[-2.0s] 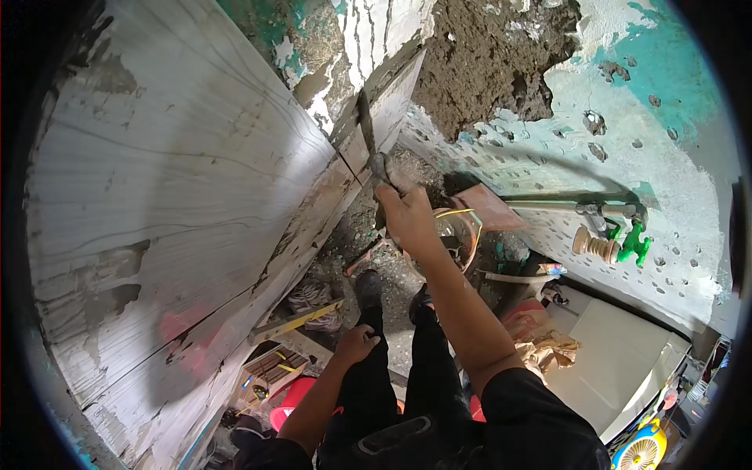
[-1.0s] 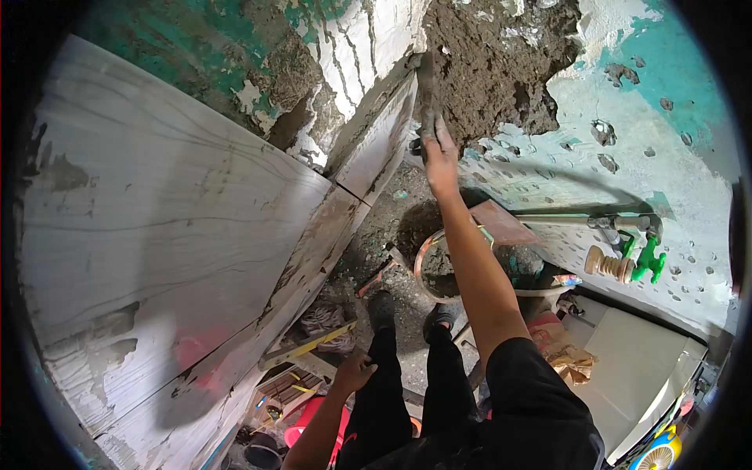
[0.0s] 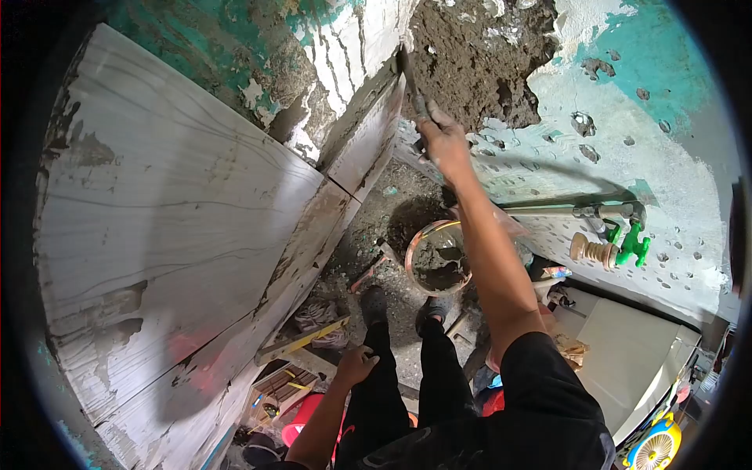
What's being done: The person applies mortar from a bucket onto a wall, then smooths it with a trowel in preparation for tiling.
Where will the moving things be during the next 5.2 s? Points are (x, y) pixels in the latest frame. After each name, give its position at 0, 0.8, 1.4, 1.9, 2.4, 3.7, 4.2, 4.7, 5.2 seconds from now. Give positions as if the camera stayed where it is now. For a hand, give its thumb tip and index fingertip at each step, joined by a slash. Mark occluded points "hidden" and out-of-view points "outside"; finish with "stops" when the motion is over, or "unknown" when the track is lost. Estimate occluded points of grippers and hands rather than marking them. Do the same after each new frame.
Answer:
putty knife with dark handle: (417, 96) (346, 201) (378, 203) (416, 259) (440, 269) (444, 258) stops
gray-white cloth rag: (316, 316) (316, 316) (316, 316) (316, 316) (316, 316) (346, 367) (373, 353) (381, 375) (400, 408)
left hand: (378, 360)/(369, 352) (381, 362)/(373, 354) (382, 360)/(374, 354) (377, 362)/(370, 355) (364, 367)/(358, 360) (343, 377)/(342, 372) (367, 363)/(372, 357) (384, 376)/(383, 379) (393, 431)/(388, 409)
right hand: (420, 120)/(421, 105) (367, 238)/(360, 221) (418, 221)/(393, 209) (436, 277)/(422, 268) (436, 279)/(437, 278) (355, 365)/(350, 366) (387, 361)/(382, 362) (396, 403)/(401, 393) (397, 409)/(373, 399)

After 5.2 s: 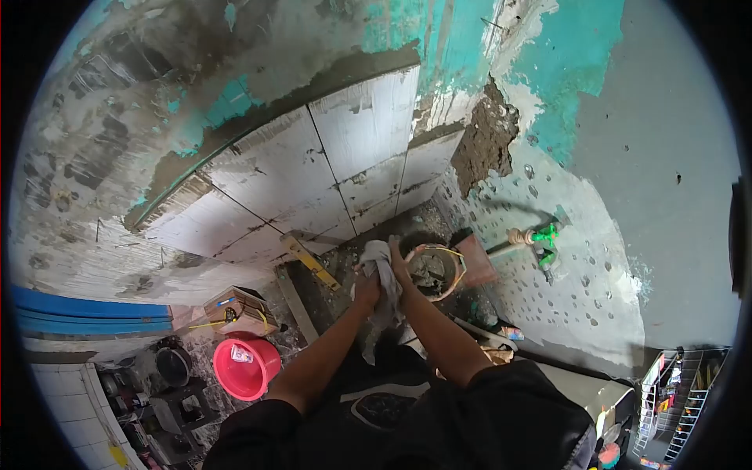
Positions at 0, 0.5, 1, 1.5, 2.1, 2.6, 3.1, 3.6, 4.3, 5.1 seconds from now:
gray-white cloth rag: (378, 276) (359, 264) (359, 266) (365, 249) (375, 249) (369, 246) (339, 244) (351, 241) (369, 247) (389, 224)
left hand: (375, 267)/(375, 263) (346, 260)/(356, 256) (341, 249)/(351, 242) (344, 259)/(357, 243) (381, 265)/(372, 249) (376, 256)/(371, 244) (343, 246)/(335, 237) (364, 247)/(352, 239) (375, 256)/(365, 251) (386, 238)/(380, 228)
right hand: (391, 241)/(374, 246) (372, 272)/(367, 254) (412, 245)/(389, 241) (441, 213)/(405, 203) (400, 223)/(368, 226) (391, 229)/(363, 232) (377, 256)/(359, 250) (376, 249)/(375, 235) (391, 235)/(365, 236) (392, 238)/(392, 239)

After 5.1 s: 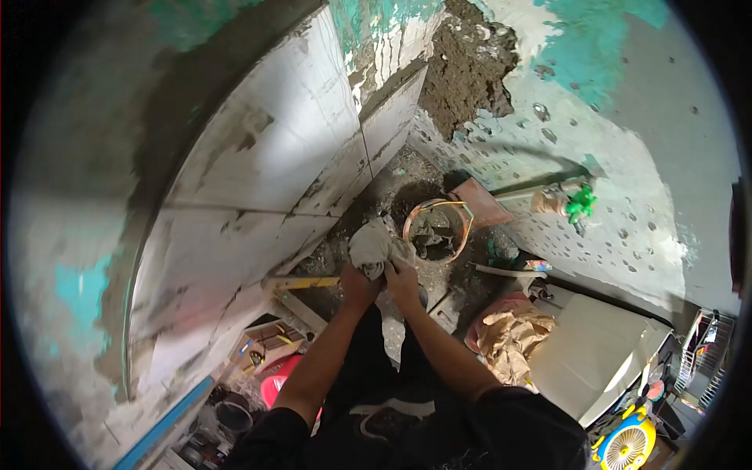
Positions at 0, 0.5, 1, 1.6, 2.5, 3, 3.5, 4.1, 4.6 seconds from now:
putty knife with dark handle: (438, 239) (438, 239) (438, 239) (439, 244) (430, 269) (434, 265) (453, 324) hidden hidden
gray-white cloth rag: (376, 248) (350, 237) (349, 249) (346, 249) (369, 258) (366, 259) (378, 260) (389, 271) (401, 279)
left hand: (379, 267)/(366, 253) (360, 253)/(351, 243) (353, 264)/(344, 252) (339, 266)/(323, 254) (362, 263)/(351, 254) (361, 263)/(343, 255) (371, 260)/(358, 250) (387, 269)/(373, 252) (398, 282)/(385, 263)
right hand: (386, 263)/(386, 258) (397, 143)/(403, 137) (375, 112)/(396, 103) (439, 247)/(441, 245) (426, 280)/(434, 278) (434, 274)/(429, 277) (448, 336)/(452, 336) (506, 323)/(504, 324) (509, 322)/(508, 323)

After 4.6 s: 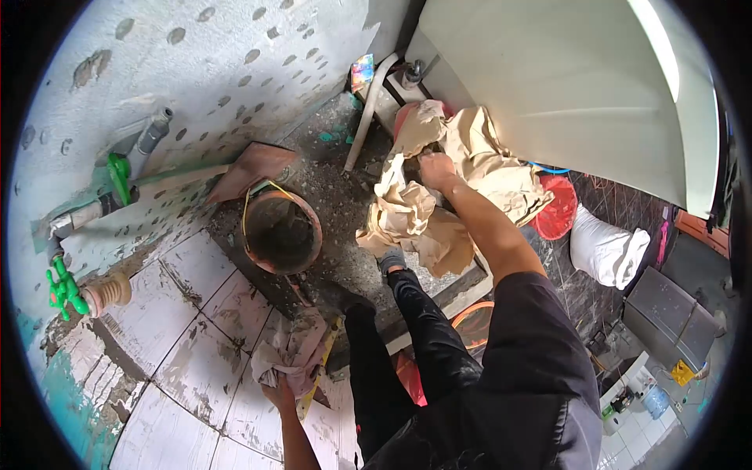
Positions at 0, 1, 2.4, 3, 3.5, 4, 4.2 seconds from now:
putty knife with dark handle: hidden (515, 267) (125, 439) (109, 413) (88, 401) (96, 408) (109, 417)
gray-white cloth rag: (288, 352) (261, 416) (263, 427) (267, 430) stops
left hand: (280, 372)/(265, 369) (252, 416)/(242, 414) (266, 432)/(266, 430) stops
right hand: (424, 169)/(427, 167) (536, 283)/(537, 262) (129, 393)/(125, 378) (109, 366)/(105, 349) (83, 353)/(85, 341) (92, 360)/(89, 345) (106, 369)/(103, 356)

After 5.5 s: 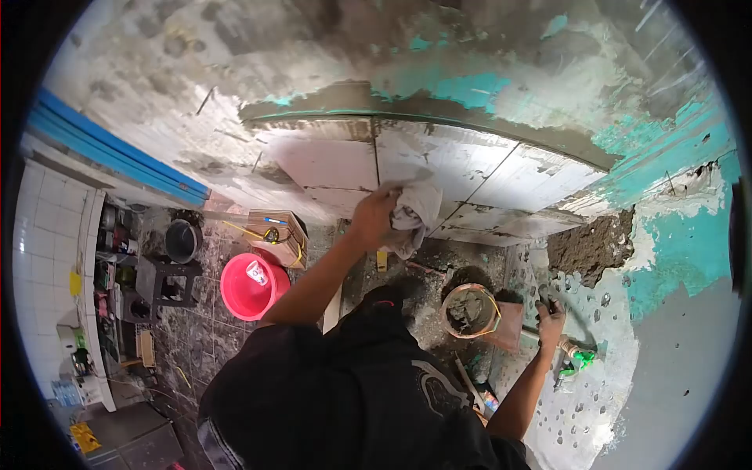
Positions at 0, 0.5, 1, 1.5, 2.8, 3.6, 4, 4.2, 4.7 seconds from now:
putty knife with dark handle: (549, 302) (471, 203) (329, 87) (317, 85) (310, 84) (360, 130) (378, 163) (365, 151) (373, 167)
gray-white cloth rag: (415, 211) (350, 155) (317, 184) (292, 229) (292, 234) (293, 237) (298, 237) (291, 242) (285, 240)
left hand: (405, 231)/(403, 194) (340, 170)/(329, 139) (316, 206)/(308, 170) (290, 244)/(286, 216) (289, 251)/(285, 227) (290, 253)/(286, 228) (292, 254)/(290, 230) (288, 259)/(286, 235) (284, 254)/(280, 236)
right hand: (540, 304)/(543, 298) (494, 244)/(499, 223) (337, 93)/(351, 77) (325, 75)/(339, 62) (320, 77)/(334, 63) (380, 161)/(386, 136) (364, 192)/(385, 178) (348, 174)/(370, 162) (357, 193)/(377, 174)

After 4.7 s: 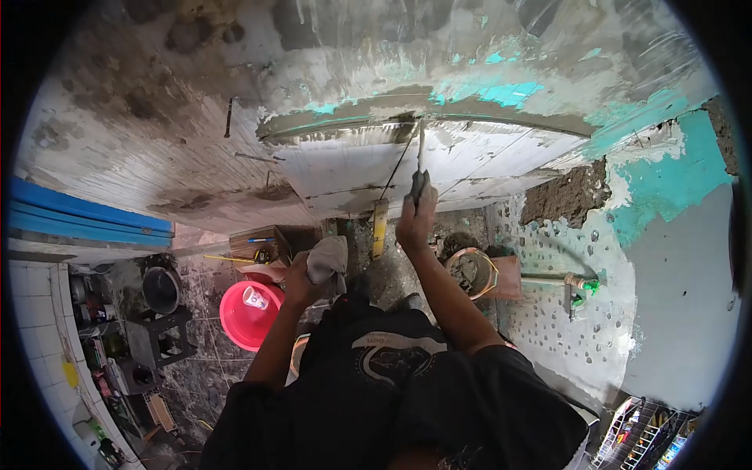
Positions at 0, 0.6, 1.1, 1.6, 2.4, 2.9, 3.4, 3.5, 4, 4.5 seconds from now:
putty knife with dark handle: (419, 168) (395, 184) (447, 170) (429, 161) (433, 149) (348, 150) (399, 153) (397, 155) (426, 166) (385, 149)
gray-white cloth rag: (328, 261) (325, 259) (325, 254) (322, 255) (319, 254) (317, 257) (313, 255) (312, 254) (315, 249) (299, 258)
left hand: (332, 276)/(321, 259) (329, 274)/(318, 257) (327, 268)/(317, 247) (324, 269)/(313, 252) (318, 266)/(309, 252) (320, 269)/(312, 250) (315, 268)/(305, 250) (316, 268)/(305, 250) (318, 263)/(307, 244) (307, 271)/(291, 253)
right hand: (408, 196)/(424, 174) (392, 213)/(410, 191) (434, 212)/(450, 181) (426, 208)/(439, 178) (420, 185)/(434, 159) (320, 191)/(347, 161) (382, 195)/(402, 167) (387, 196)/(403, 171) (416, 206)/(434, 173) (362, 185)/(389, 154)

